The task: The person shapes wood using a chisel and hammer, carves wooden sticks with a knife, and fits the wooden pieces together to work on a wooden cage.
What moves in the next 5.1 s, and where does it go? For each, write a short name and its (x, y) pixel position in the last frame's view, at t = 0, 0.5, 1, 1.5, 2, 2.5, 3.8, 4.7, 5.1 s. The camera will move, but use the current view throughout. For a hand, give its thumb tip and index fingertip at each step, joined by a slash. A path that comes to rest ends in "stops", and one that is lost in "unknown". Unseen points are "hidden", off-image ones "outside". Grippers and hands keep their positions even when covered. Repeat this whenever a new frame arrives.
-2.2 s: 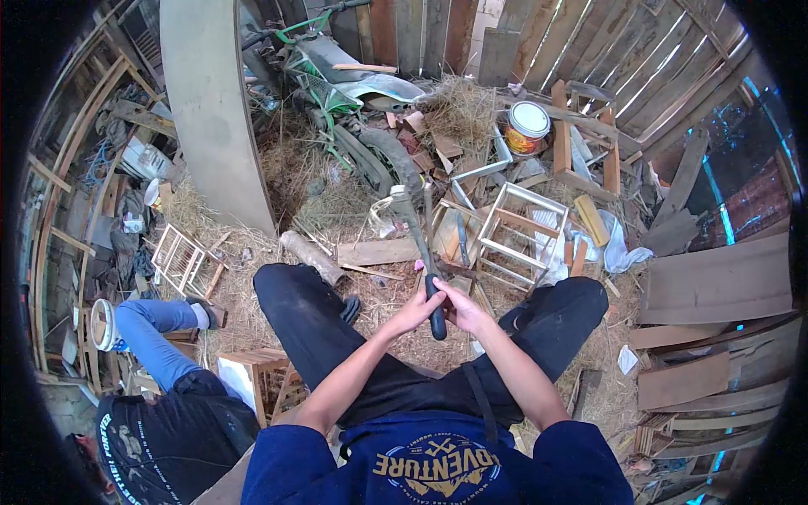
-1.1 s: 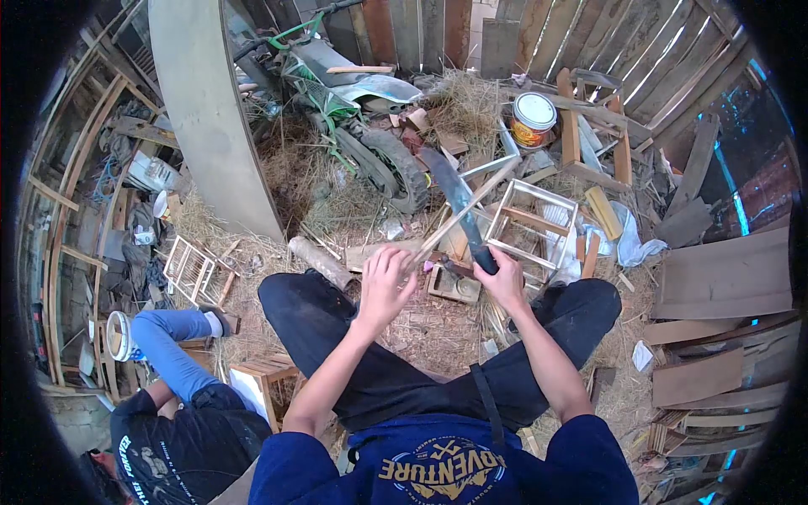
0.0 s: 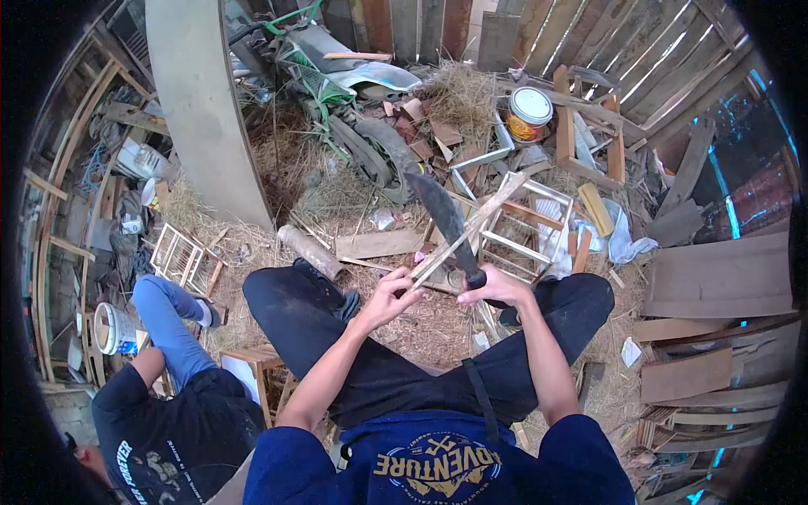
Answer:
machete with black handle: (451, 226) (453, 230) (454, 225) (456, 229) (453, 223) (468, 217) (425, 227) (442, 239) (449, 230)
flat wooden slat: (466, 231) (468, 238) (467, 236) (466, 237) (457, 233) (466, 229) (427, 228) (431, 246) (436, 250)
left hand: (424, 294)/(413, 293) (420, 300)/(412, 301) (429, 295)/(420, 302) (429, 293)/(415, 300) (434, 289)/(422, 296) (437, 280)/(427, 278) (407, 279)/(396, 270) (408, 267)/(415, 271) (418, 272)/(426, 285)
right hand: (459, 296)/(468, 290) (457, 291)/(467, 290) (460, 283)/(470, 290) (456, 277)/(463, 273) (453, 269)/(460, 266) (460, 273)/(466, 268) (453, 297)/(460, 281) (458, 304)/(466, 291) (456, 297)/(464, 290)

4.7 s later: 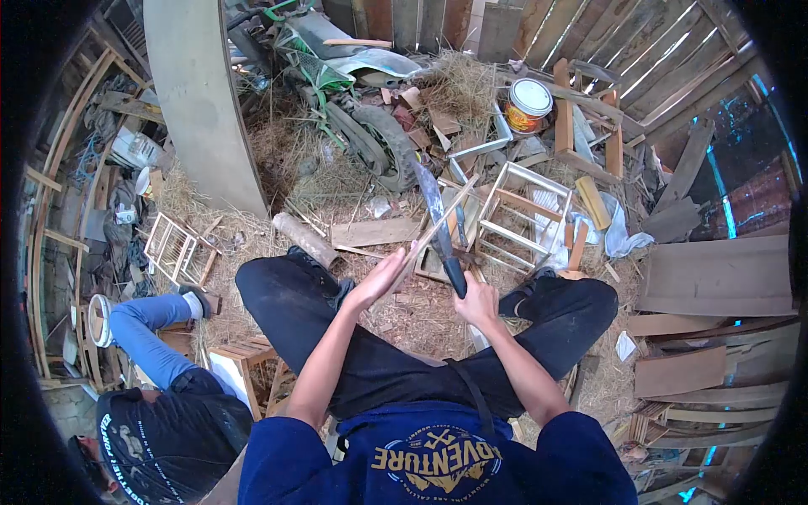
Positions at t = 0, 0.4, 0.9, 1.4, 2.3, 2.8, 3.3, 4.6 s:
machete with black handle: (441, 227) (436, 218) (423, 215) (425, 224) (420, 229) (437, 218) (423, 238) (459, 218)
flat wooden slat: (431, 234) (435, 237) (430, 235) (431, 239) (418, 235) (411, 222) (350, 214) (416, 229)
left hand: (406, 254)/(413, 258) (417, 260)/(424, 273) (410, 259)/(408, 267) (414, 268)/(415, 280) (402, 260)/(407, 277) (396, 249)/(401, 269) (348, 233)/(361, 246) (404, 250)/(402, 262)
right hand: (456, 294)/(464, 280) (455, 286)/(463, 279) (457, 290)/(464, 277) (446, 292)/(456, 283) (464, 293)/(468, 281) (462, 287)/(463, 270) (488, 286)/(480, 271) (475, 226)/(483, 214)

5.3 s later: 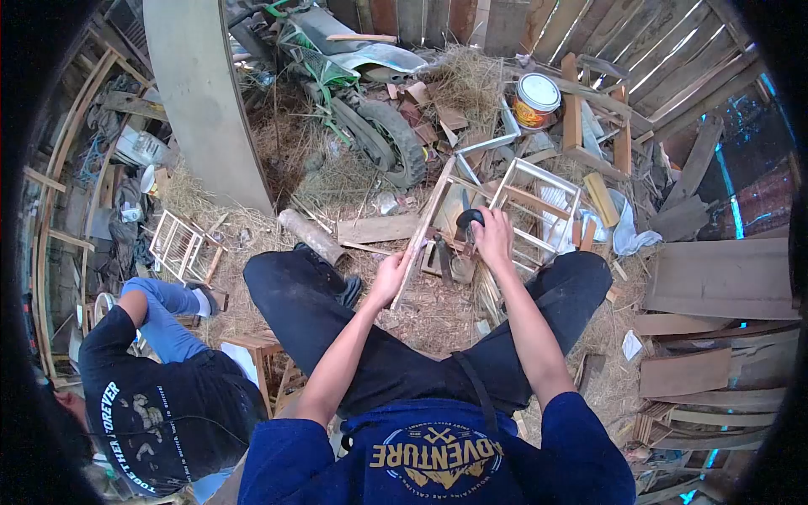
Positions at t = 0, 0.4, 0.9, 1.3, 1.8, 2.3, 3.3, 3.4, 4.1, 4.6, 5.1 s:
machete with black handle: (465, 225) (460, 212) (427, 207) stops
flat wooden slat: (422, 231) (416, 230) (443, 223) (448, 230) (454, 230) (459, 227) (466, 227) (468, 227) (470, 232) (471, 231) (456, 232)
thin split wooden stick: hidden hidden hidden hidden hidden hidden (442, 277) (443, 278) (453, 277) (459, 282) (449, 279)
left hand: (411, 251)/(408, 262) (404, 252)/(401, 263) (424, 260)/(410, 266) (429, 266)/(414, 269) (433, 267)/(418, 272) (432, 269)/(418, 270) (428, 269)/(415, 266) (427, 269)/(415, 266) (424, 271)/(412, 267) (423, 268)/(410, 267) (438, 269)/(433, 277)
right hand: (479, 225)/(482, 210) (487, 217)/(488, 198) (439, 246)/(435, 242) (435, 250)/(434, 250) (442, 249)/(440, 248) (441, 245)/(439, 241) (443, 262)/(447, 258) (443, 262)/(447, 257) (445, 277)/(450, 274) (453, 279)/(457, 277) (441, 266)/(446, 268)

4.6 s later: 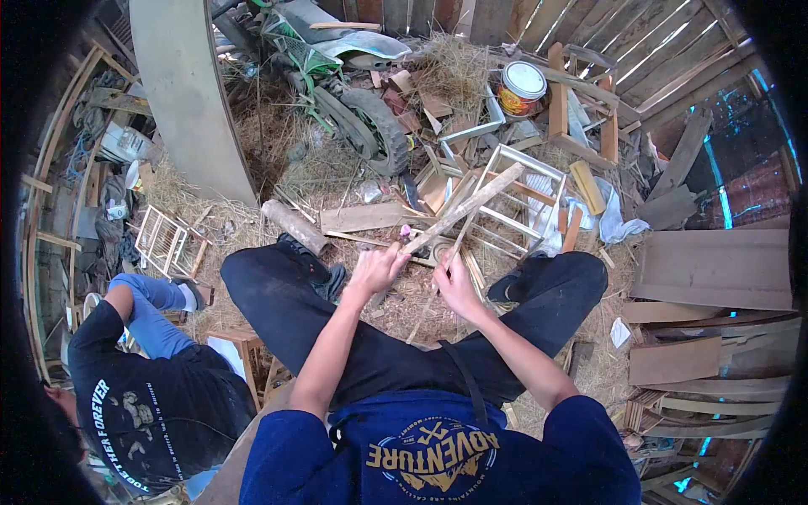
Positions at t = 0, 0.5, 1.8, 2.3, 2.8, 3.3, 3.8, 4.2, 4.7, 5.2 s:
flat wooden slat: (454, 217) (439, 218) (448, 219) (447, 226) (454, 224) (460, 233) (456, 236) stops
thin split wooden stick: (443, 269) (433, 266) (443, 249) (441, 271) (439, 267) (441, 269) (441, 273) stops
left hand: (406, 255)/(393, 254) (421, 256)/(417, 264) (426, 261)/(414, 258) (432, 269)/(424, 262) (430, 262)/(427, 247) (433, 268)/(430, 251) (428, 277)/(428, 262) (425, 273)/(424, 262) (422, 277)/(421, 263) (417, 274)/(422, 261)
right hand: (437, 266)/(441, 264) (425, 252)/(430, 255) (448, 225)/(447, 229) (447, 227)/(445, 239) (471, 223)/(449, 242) (483, 225)/(456, 250) (481, 228)/(453, 255) (482, 227)/(451, 256) (475, 227)/(451, 260) (474, 232)/(456, 271)

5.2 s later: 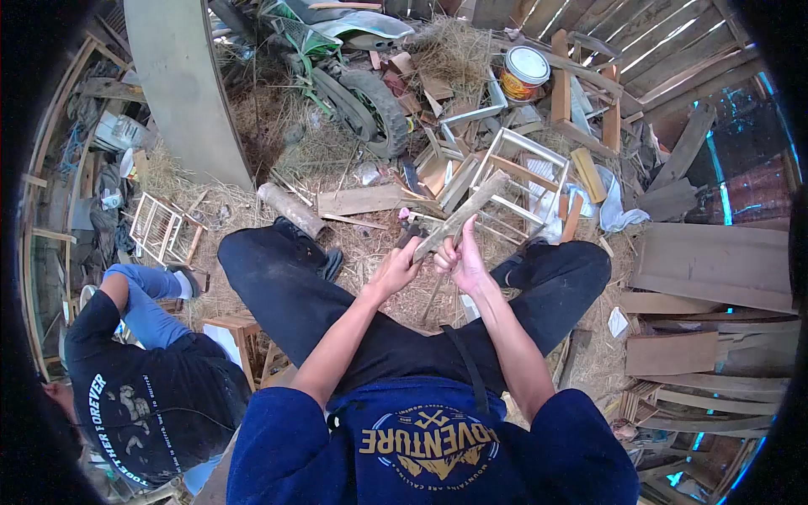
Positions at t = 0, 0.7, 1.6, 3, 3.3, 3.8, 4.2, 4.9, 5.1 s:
flat wooden slat: (454, 222) (448, 218) (401, 230) (408, 222) (406, 220) (369, 183) (372, 154) stops
thin split wooden stick: (448, 259) (446, 254) (429, 240) (444, 215) (434, 217) (422, 182) (422, 173) hidden hidden
left hand: (418, 259)/(423, 245) (417, 262)/(420, 245) (407, 243)/(407, 236) (395, 214)/(400, 214) (403, 219)/(399, 208) (369, 175)/(367, 162) (371, 160)/(370, 149) stops
right hand: (478, 216)/(459, 256) (471, 211)/(449, 247) (425, 235)/(423, 239) (441, 214)/(441, 211) (433, 221)/(436, 216) (429, 186)/(428, 182) (417, 161)/(420, 163) (417, 193)/(420, 191) (416, 185)/(416, 186)

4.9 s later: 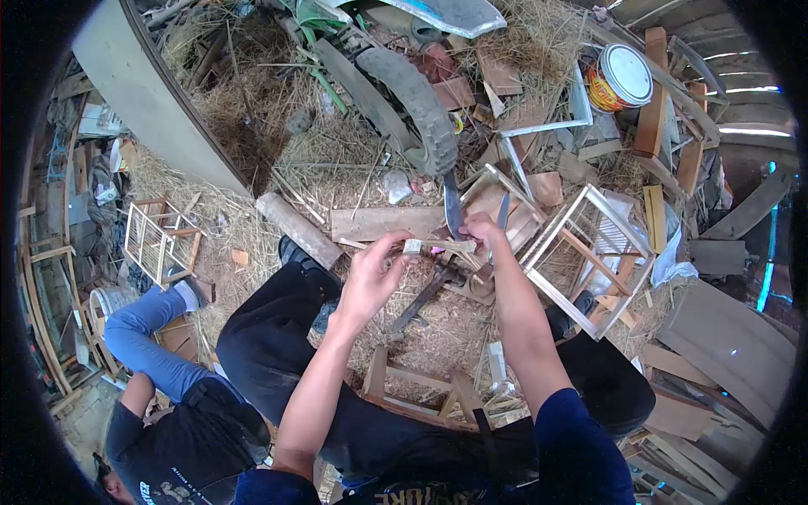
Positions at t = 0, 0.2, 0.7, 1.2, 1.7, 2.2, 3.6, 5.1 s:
machete with black handle: (453, 212) (455, 211) (468, 232) (511, 372) (528, 389) (519, 390) (489, 396) (467, 329)
flat wooden slat: (414, 247) (412, 248) (411, 259) (451, 382) (467, 388) (470, 376) (477, 368) (457, 358)
left hand: (403, 258)/(407, 237) (403, 260)/(407, 238) (407, 273)/(404, 246) (445, 389)/(451, 371) (463, 393)/(465, 378) (468, 379)/(470, 363) (475, 371)/(488, 360) (470, 356)/(464, 348)
right hand: (459, 230)/(463, 231) (460, 226)/(460, 227) (477, 243)/(476, 244) (530, 378)/(529, 380) (535, 390)/(535, 392) (534, 398)/(532, 393) (504, 389)/(508, 378) (456, 328)/(473, 300)

